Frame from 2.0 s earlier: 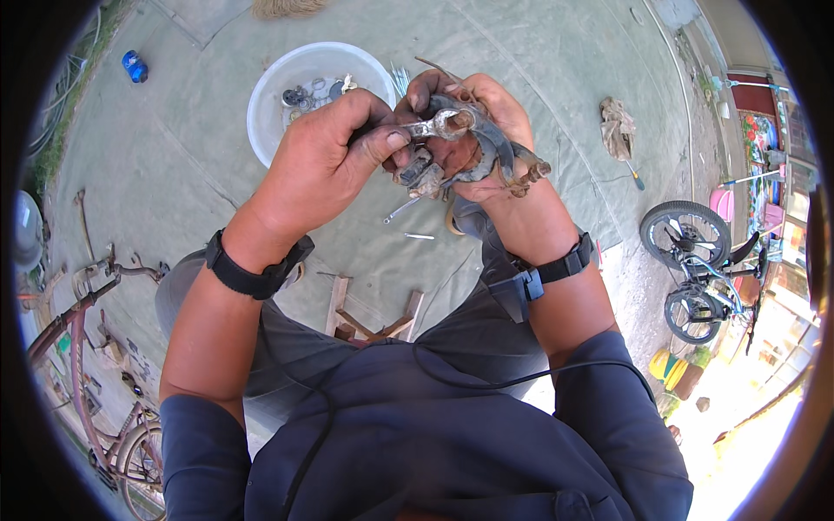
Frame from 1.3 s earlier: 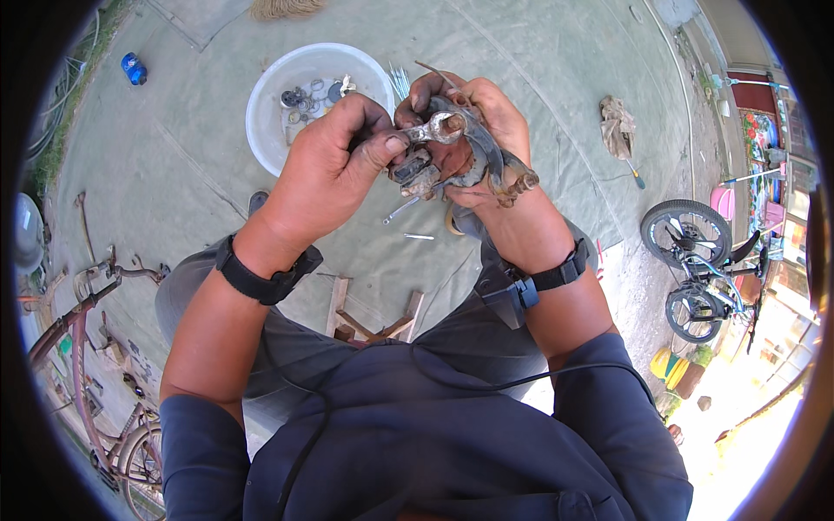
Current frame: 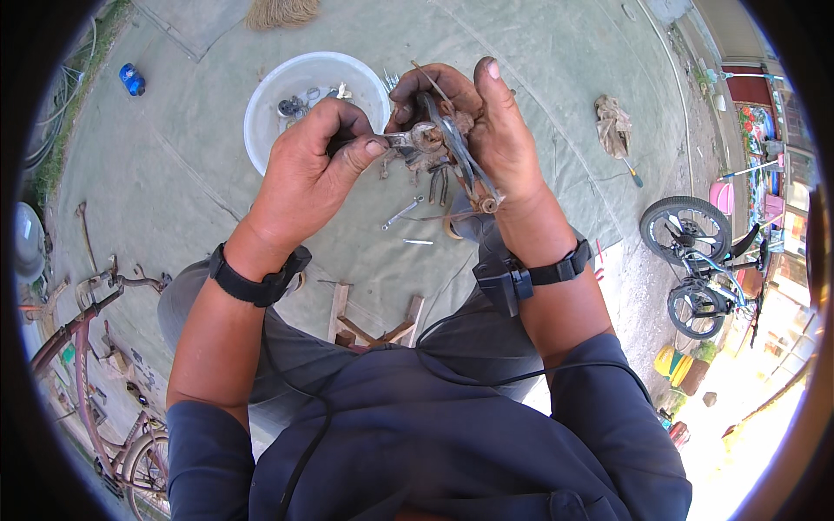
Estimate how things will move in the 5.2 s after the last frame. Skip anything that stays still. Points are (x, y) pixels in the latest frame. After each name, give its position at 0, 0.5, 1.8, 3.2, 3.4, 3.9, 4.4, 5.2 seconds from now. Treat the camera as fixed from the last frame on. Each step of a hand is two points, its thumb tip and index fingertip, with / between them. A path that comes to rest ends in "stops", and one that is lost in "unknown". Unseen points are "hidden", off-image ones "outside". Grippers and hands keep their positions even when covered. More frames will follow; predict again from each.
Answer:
silver open-end wrench: (395, 139) (393, 138) (349, 120) stops
rusty bicycle brake caliper: (451, 141) (452, 137) (392, 130) (391, 128) (392, 130) (393, 130) (400, 127) (411, 118)
left hand: (377, 143)/(360, 137) (381, 143)/(361, 139) (393, 150)/(387, 148) (386, 146)/(384, 139) (391, 149)/(382, 142) (393, 155)/(382, 146) (384, 144)/(388, 143) (394, 159)/(390, 131)
right hand: (496, 53)/(395, 94) (469, 116)/(401, 79) (410, 140)/(401, 95) (409, 139)/(400, 97) (411, 136)/(402, 99) (410, 134)/(403, 100) (418, 125)/(408, 94) (423, 96)/(416, 79)

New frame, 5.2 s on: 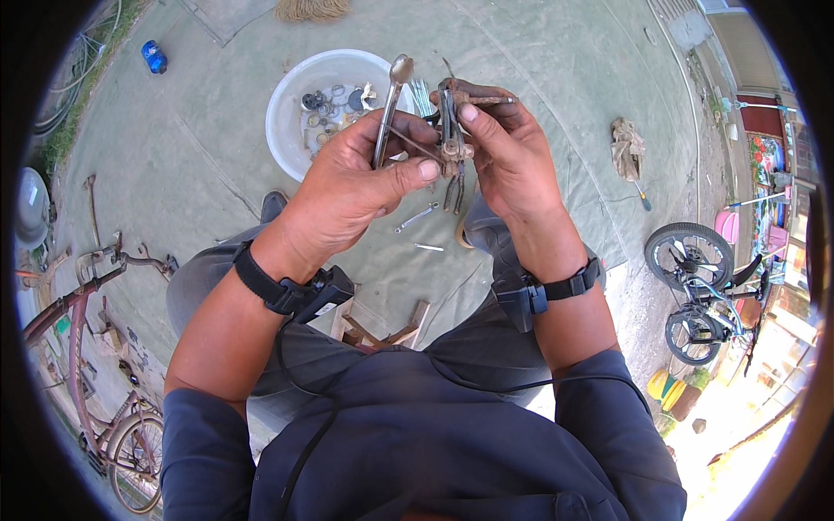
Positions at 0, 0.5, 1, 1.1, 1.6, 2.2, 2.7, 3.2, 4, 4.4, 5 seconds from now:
silver open-end wrench: (386, 122) (379, 120) (357, 102) (354, 99) (347, 96) (346, 83) (352, 127) (359, 136) (369, 145) (379, 138) (377, 128)
left hand: (434, 166)/(430, 138) (431, 160)/(427, 129) (395, 122)/(404, 111) (389, 116)/(403, 109) (374, 105)/(394, 109) (357, 92)/(387, 112) (350, 143)/(361, 112) (357, 151)/(367, 125) (380, 156)/(380, 149) (389, 150)/(396, 141) (378, 140)/(377, 120)
right hand: (464, 107)/(456, 89) (462, 106)/(454, 97) (462, 102)/(463, 81) (463, 105)/(462, 86) (456, 131)/(453, 113) (431, 141)/(431, 137) (449, 133)/(441, 124) (438, 147)/(439, 139) (427, 146)/(431, 141) (435, 130)/(431, 126) (429, 121)/(431, 120)

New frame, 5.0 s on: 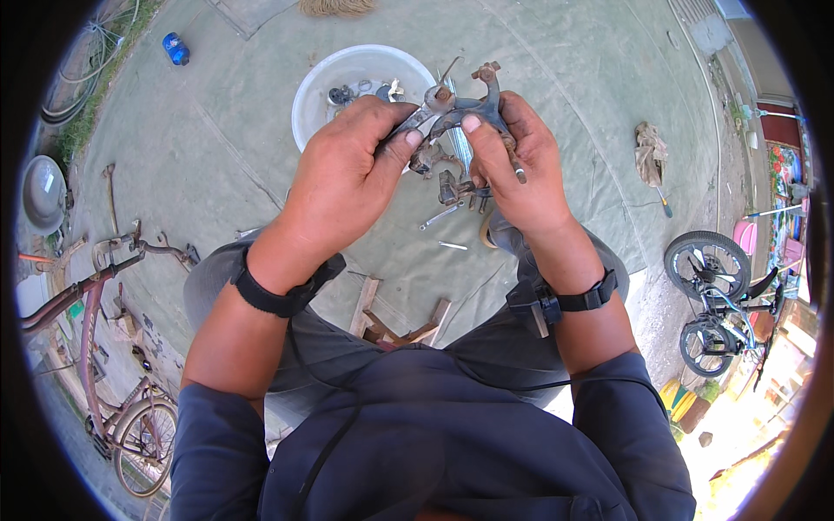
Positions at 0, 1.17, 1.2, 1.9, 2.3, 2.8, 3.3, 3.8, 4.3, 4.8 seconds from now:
silver open-end wrench: (412, 125) (410, 124) (409, 124) (413, 117) (425, 118) (430, 114) (405, 168) (412, 136) (439, 133) (432, 133)
rusty bicycle brake caliper: (482, 115) (493, 124) (493, 124) (491, 120) (496, 114) (495, 109) (488, 160) (507, 126) stops
left hand: (413, 137)/(412, 117) (406, 135)/(403, 120) (405, 136)/(402, 122) (407, 127)/(398, 119) (418, 128)/(416, 132) (428, 123)/(429, 139) (396, 172)/(395, 161) (413, 150)/(406, 151) (435, 143)/(435, 158) (428, 148)/(422, 152)
right hand: (465, 121)/(466, 119) (476, 135)/(488, 121) (476, 136)/(487, 122) (472, 133)/(485, 125) (476, 126)/(492, 123) (473, 118)/(488, 116) (476, 179)/(479, 169) (491, 136)/(491, 134) (480, 133)/(491, 130) (478, 142)/(494, 132)

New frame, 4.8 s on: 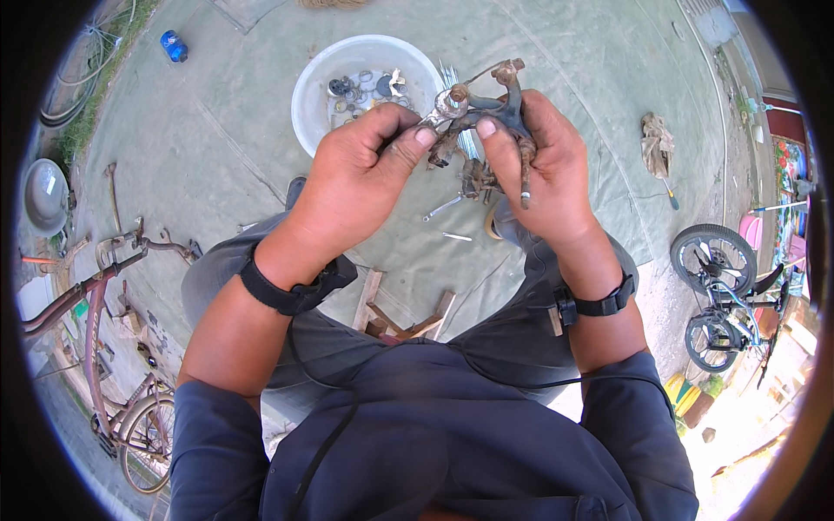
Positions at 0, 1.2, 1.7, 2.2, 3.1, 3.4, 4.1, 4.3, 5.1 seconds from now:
silver open-end wrench: (431, 121) (388, 106) (398, 112) (391, 116) (398, 119) (417, 135) (416, 137) (413, 139) (391, 89)
rusty bicycle brake caliper: (503, 115) (505, 142) (526, 139) (541, 138) (535, 140) (512, 147) (504, 152) (502, 152) (503, 105)
left hand: (427, 137)/(421, 141) (389, 115)/(390, 118) (402, 126)/(402, 125) (409, 131)/(407, 121) (416, 134)/(408, 125) (432, 155)/(424, 135) (429, 160)/(422, 135) (426, 159)/(419, 134) (384, 124)/(394, 82)
right hand: (479, 129)/(495, 120) (533, 113)/(505, 122) (541, 107)/(498, 126) (553, 104)/(521, 141) (544, 99)/(509, 150) (518, 103)/(480, 141) (511, 104)/(479, 143) (515, 99)/(486, 142) (511, 91)/(508, 117)

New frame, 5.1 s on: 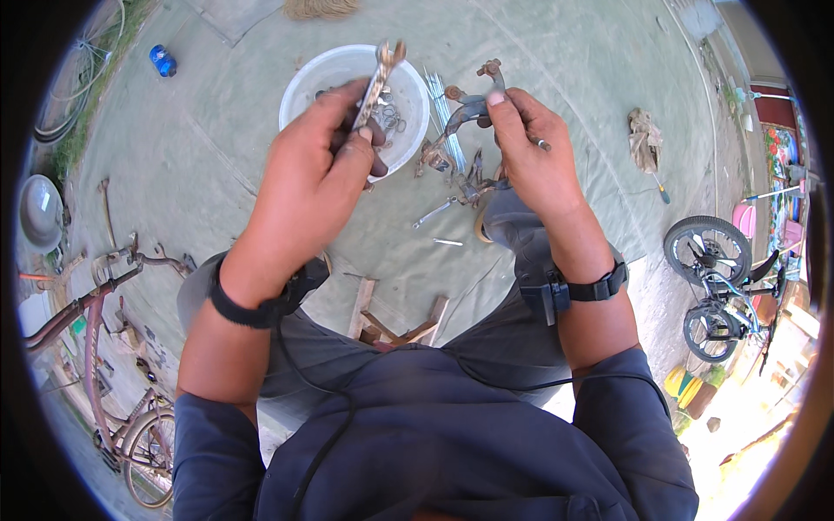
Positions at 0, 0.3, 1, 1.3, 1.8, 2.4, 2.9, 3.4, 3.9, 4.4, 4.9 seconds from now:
silver open-end wrench: (370, 100) (400, 106) (382, 78) (380, 77) (420, 118) (422, 101) (383, 72) (367, 70) (424, 118) (397, 78) (348, 75)
rusty bicycle brake caliper: (482, 109) (487, 108) (491, 104) (487, 105) (486, 101) (495, 97) (492, 98) (487, 99) (482, 97) stops
left hand: (364, 135)/(372, 93) (391, 139)/(386, 120) (379, 110)/(385, 94) (394, 123)/(396, 96) (397, 144)/(398, 121) (395, 136)/(397, 113) (392, 126)/(388, 115) (397, 127)/(390, 121) (407, 158)/(399, 147) (393, 127)/(380, 117) (393, 130)/(388, 122)
right hand: (489, 95)/(489, 121) (475, 107)/(495, 123) (475, 110)/(498, 114) (472, 109)/(495, 114) (469, 106)/(495, 115) (479, 100)/(502, 115) (480, 103)/(499, 110) (472, 106)/(496, 116) (468, 103)/(495, 111) (470, 100)/(496, 108) (474, 105)/(493, 105)

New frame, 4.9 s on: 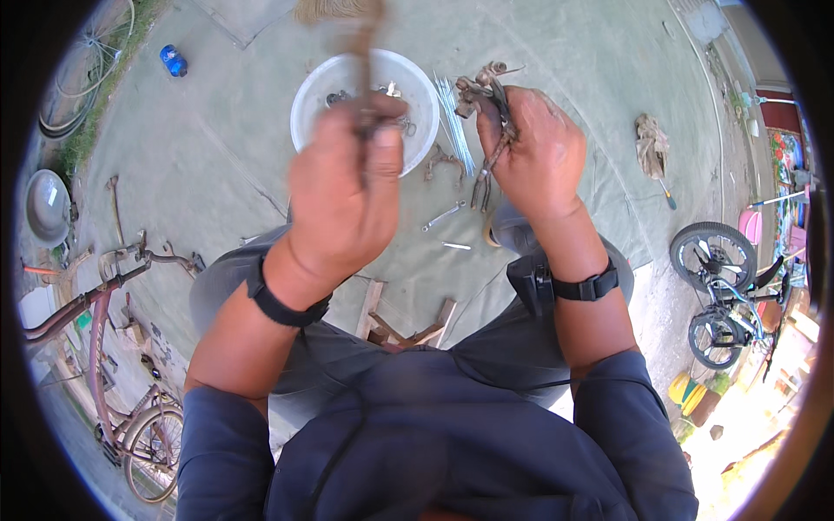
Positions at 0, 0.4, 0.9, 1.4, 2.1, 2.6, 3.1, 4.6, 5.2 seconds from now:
silver open-end wrench: (364, 81) (362, 82) (366, 76) (381, 149) (387, 144) (401, 127) (423, 123) (397, 166) (407, 123)
rusty bicycle brake caliper: (493, 99) (492, 98) (493, 117) (484, 139) (478, 132) (488, 105) (501, 96) (477, 152) (496, 114)
left hand: (407, 135)/(402, 127) (400, 130)/(394, 118) (348, 93)/(375, 89) (370, 160)/(374, 138) (369, 157)/(372, 141) (395, 144)/(388, 132) (417, 142)/(417, 149) (386, 169)/(384, 155) (394, 132)/(389, 128)
right hand: (484, 112)/(503, 111) (478, 111)/(503, 117) (499, 111)/(493, 134) (486, 133)/(479, 152) (475, 130)/(471, 142) (485, 104)/(484, 119) (485, 100)/(501, 107) (463, 166)/(479, 162) (485, 117)/(495, 123)

